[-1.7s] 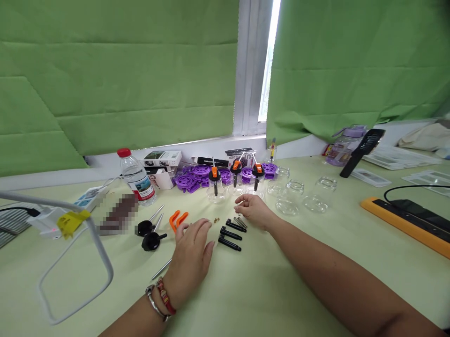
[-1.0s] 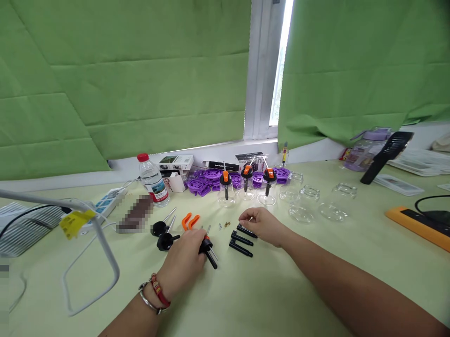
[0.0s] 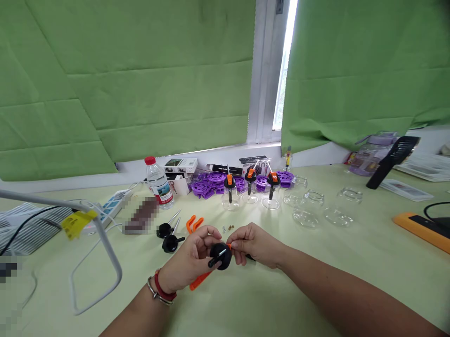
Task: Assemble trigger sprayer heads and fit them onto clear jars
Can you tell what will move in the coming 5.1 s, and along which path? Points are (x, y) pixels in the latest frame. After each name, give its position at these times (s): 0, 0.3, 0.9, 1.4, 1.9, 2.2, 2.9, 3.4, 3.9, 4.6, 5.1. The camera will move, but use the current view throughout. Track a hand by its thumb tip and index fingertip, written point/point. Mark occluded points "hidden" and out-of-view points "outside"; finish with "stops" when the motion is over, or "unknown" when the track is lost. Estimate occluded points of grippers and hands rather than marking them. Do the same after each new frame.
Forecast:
black sprayer head with metal spout: (221, 256) (208, 248) (179, 219) (184, 216) (200, 224) (204, 229) (173, 220) (169, 223) (171, 224) (176, 223) (172, 226)
orange trigger lever: (202, 277) (184, 273) (168, 245) (181, 234) (197, 240) (205, 238) (218, 226) (187, 227) (184, 231) (180, 235) (180, 235)
thin metal pin: hidden (220, 237) (219, 237) (208, 236) (208, 238) (208, 238) (208, 240) (208, 240) (208, 240) (208, 240) hidden
clear jar: (271, 198) (271, 198) (271, 198) (271, 198) (271, 198) (271, 198) (271, 198) (271, 198) (271, 198) (272, 199) (217, 258)
black sprayer head with metal spout: (274, 181) (274, 181) (274, 181) (274, 181) (274, 181) (274, 181) (274, 181) (274, 181) (274, 181) (274, 179) (211, 246)
orange trigger lever: (275, 177) (275, 177) (275, 177) (275, 177) (275, 177) (275, 177) (275, 177) (275, 177) (275, 177) (275, 175) (209, 242)
left hand: (224, 262)/(221, 241) (206, 252)/(209, 234) (178, 225)/(180, 209) (188, 218)/(184, 206) (186, 232)/(200, 211) (202, 225)/(207, 220) (172, 210)/(173, 211) (178, 217)/(168, 218) (179, 221)/(171, 221) (184, 216)/(177, 212) (232, 267)/(214, 221)
right hand: (228, 244)/(227, 253) (226, 235)/(222, 242) (231, 241)/(234, 248) (211, 231)/(217, 247) (209, 237)/(217, 248) (216, 230)/(219, 237) (225, 216)/(232, 220) (197, 237)/(190, 224) (199, 237)/(189, 224) (269, 180)/(273, 170) (200, 264)/(204, 228)

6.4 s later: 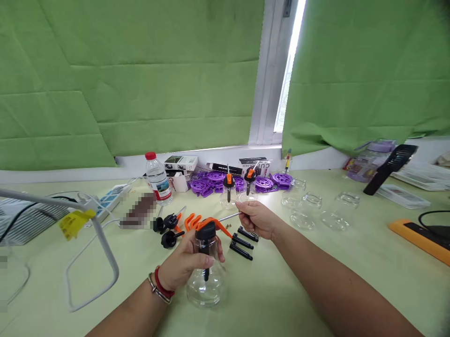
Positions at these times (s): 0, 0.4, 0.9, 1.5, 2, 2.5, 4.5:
clear jar: (207, 280) (204, 273) (202, 263) (202, 255) (203, 257) (204, 257) (229, 242)
black sprayer head with metal spout: (205, 232) (203, 228) (193, 220) (190, 217) (192, 219) (195, 219) (193, 235)
orange trigger lever: (217, 224) (213, 220) (203, 211) (198, 208) (202, 210) (204, 211) (199, 212)
black pump tube: (206, 270) (205, 266) (200, 254) (200, 249) (201, 253) (203, 253) (225, 238)
black pump tube: (241, 252) (241, 252) (241, 252) (241, 252) (236, 244) (242, 235) hidden
black pump tube: (243, 242) (243, 242) (243, 242) (243, 242) (236, 238) (241, 230) hidden
left hand: (213, 263)/(218, 241) (212, 256)/(215, 233) (203, 242)/(209, 224) (204, 234)/(204, 223) (206, 238)/(205, 221) (209, 239)/(207, 223) (190, 218)/(198, 233)
right hand: (235, 200)/(244, 215) (234, 209)/(235, 209) (233, 218)/(231, 217) (236, 218)/(233, 219) (225, 253)/(234, 220) (239, 240)/(232, 218) (242, 272)/(233, 230)

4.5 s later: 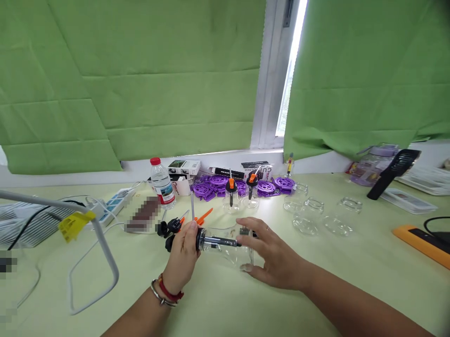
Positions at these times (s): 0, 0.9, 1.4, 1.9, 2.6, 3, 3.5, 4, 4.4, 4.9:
clear jar: (232, 246) (247, 267) (335, 256) (329, 228) (324, 225) stops
black sprayer head with metal spout: (197, 240) (214, 255) (204, 241) (205, 242) (215, 257) (218, 242) (209, 234) (212, 226) (214, 230) (214, 232)
orange trigger lever: (203, 217) (225, 236) (209, 219) (213, 221) (231, 245) (233, 235) (219, 222) (207, 236) (213, 221) hidden
black pump tube: (228, 242) (241, 265) (231, 245) (233, 247) (237, 288) (233, 277) (235, 256) (230, 251) (229, 258) (225, 252)
left hand: (195, 223)/(202, 237) (217, 239)/(212, 255) (203, 223)/(204, 243) (207, 224)/(207, 244) (222, 238)/(218, 261) (215, 235)/(221, 243) (215, 234)/(212, 228) (237, 279)/(208, 219) (232, 266)/(214, 220) (227, 254)/(219, 223)
right hand: (245, 276)/(236, 235) (248, 278)/(239, 241) (329, 260)/(336, 243) (327, 236)/(340, 224) (228, 230)/(228, 230) (235, 223)/(236, 233) (229, 238)/(227, 250) (229, 244)/(224, 268) (222, 250)/(223, 274) (225, 249)/(220, 251)

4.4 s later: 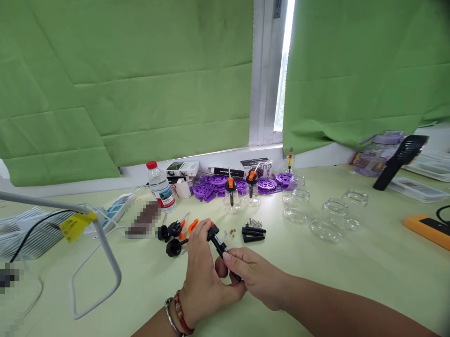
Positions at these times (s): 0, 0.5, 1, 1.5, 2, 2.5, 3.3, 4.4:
black pump tube: (229, 261) (226, 255) (227, 250) (228, 248) (227, 248) (228, 248) (228, 248) (223, 256)
left hand: (234, 269)/(212, 222) (229, 256)/(218, 224) (233, 252)/(223, 227) (233, 251)/(223, 228) (234, 251)/(223, 229) (234, 251)/(223, 231) (235, 250)/(223, 233) (230, 267)/(218, 231)
right hand: (221, 254)/(223, 278) (226, 251)/(222, 253) (237, 252)/(227, 257) (238, 251)/(224, 243) (238, 251)/(223, 243) (239, 251)/(225, 246) (240, 248)/(227, 240) (242, 250)/(231, 234)

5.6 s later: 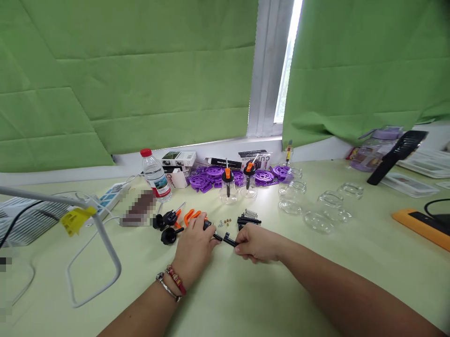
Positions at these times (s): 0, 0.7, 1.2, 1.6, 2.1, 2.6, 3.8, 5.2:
black sprayer head with metal spout: (207, 227) (210, 231) (201, 237) (200, 237) (198, 235) (198, 235) (199, 234) (217, 243)
orange trigger lever: hidden hidden (194, 244) (194, 244) hidden hidden hidden (218, 234)
black pump tube: (232, 242) (240, 238) (246, 242) (246, 235) stops
small metal spring: hidden hidden (235, 242) (233, 238) (228, 240) (238, 219) (247, 211) hidden
left hand: (215, 238)/(213, 234) (221, 242)/(222, 233) (225, 250)/(232, 248) (220, 252)/(229, 245) (215, 242)/(221, 239) (217, 242)/(222, 236) (217, 242)/(222, 238) (209, 249)/(218, 237)
right hand: (236, 251)/(245, 256) (246, 242)/(245, 245) (253, 242)/(255, 245) (252, 237)/(259, 235) (235, 241)/(239, 247) (239, 222)/(237, 218) (247, 211)/(247, 206) (225, 252)/(212, 236)

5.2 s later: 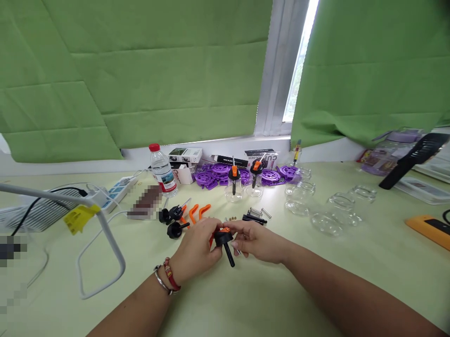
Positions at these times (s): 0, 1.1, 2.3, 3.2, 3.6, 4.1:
black sprayer head with metal spout: (223, 239) (215, 298) (249, 203) (210, 200) (185, 203) (188, 201)
orange trigger lever: (224, 230) (214, 280) (195, 206) (190, 220) (188, 225) (194, 220)
left hand: (215, 244)/(224, 233) (209, 302)/(226, 297) (202, 208)/(195, 204) (178, 205)/(181, 198) (176, 207)/(178, 199) (186, 210)/(190, 203)
right hand: (231, 249)/(217, 232) (236, 217)/(243, 226) (249, 199)/(250, 197) (211, 207)/(211, 193) (190, 209)/(188, 196) (228, 179)/(232, 164)

